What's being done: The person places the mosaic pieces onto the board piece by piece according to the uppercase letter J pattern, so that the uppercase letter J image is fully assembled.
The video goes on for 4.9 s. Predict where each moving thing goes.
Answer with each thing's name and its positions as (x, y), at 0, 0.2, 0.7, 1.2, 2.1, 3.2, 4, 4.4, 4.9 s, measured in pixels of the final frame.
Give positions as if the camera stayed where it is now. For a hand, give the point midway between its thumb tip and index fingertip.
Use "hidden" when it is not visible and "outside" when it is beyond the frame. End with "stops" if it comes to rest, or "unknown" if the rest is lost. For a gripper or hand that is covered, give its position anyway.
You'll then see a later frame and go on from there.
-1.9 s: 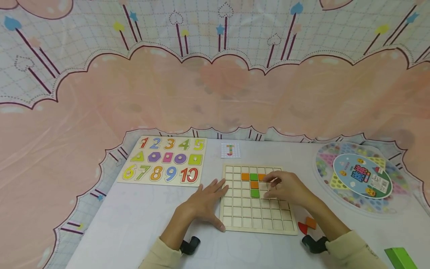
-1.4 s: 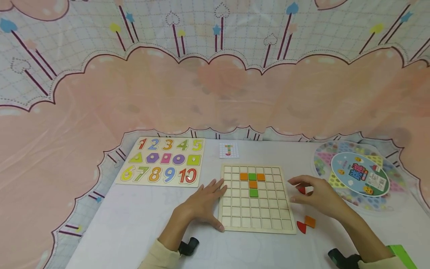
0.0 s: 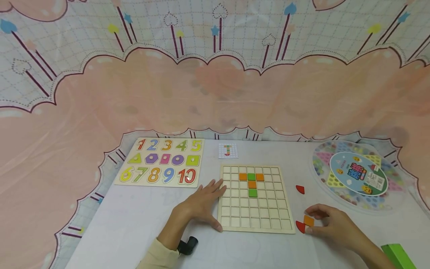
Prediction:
orange square tile: (308, 220) (308, 220) (308, 222) (310, 213) (272, 198) (254, 201) stops
right hand: (300, 220) (300, 221) (301, 224) (303, 215) (266, 201) (248, 202) stops

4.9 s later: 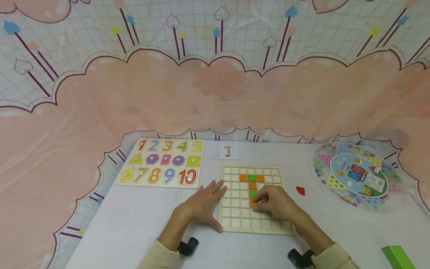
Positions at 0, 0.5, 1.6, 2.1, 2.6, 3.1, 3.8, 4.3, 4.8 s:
red quarter-circle tile: (300, 191) (300, 191) (301, 189) (300, 188) (299, 186) (291, 184) (274, 192) (259, 209) (255, 212)
right hand: (249, 206) (254, 193) (292, 188) (293, 189) (291, 187) (284, 184) (268, 194) (252, 209) (248, 214)

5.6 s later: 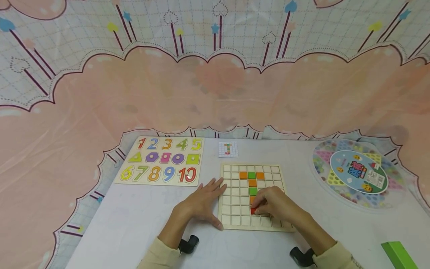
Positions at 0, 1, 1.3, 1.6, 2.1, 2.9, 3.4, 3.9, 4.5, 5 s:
red quarter-circle tile: (301, 226) (301, 226) (301, 226) (301, 226) (301, 226) (301, 226) (301, 226) (300, 224) (303, 213) (293, 206)
right hand: (248, 211) (249, 210) (249, 209) (253, 205) (282, 201) (296, 216) (291, 223) (292, 226) (296, 217) (286, 209)

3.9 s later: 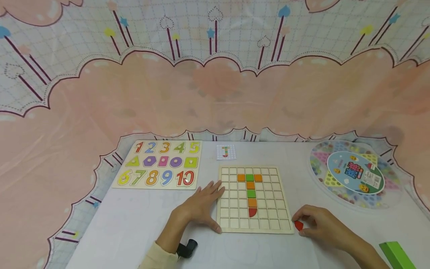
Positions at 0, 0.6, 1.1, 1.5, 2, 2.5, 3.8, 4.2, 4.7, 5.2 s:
red quarter-circle tile: (298, 225) (301, 214) (291, 207) (275, 207) (255, 207) (245, 210) stops
right hand: (290, 228) (294, 218) (284, 210) (268, 212) (248, 209) (238, 215) stops

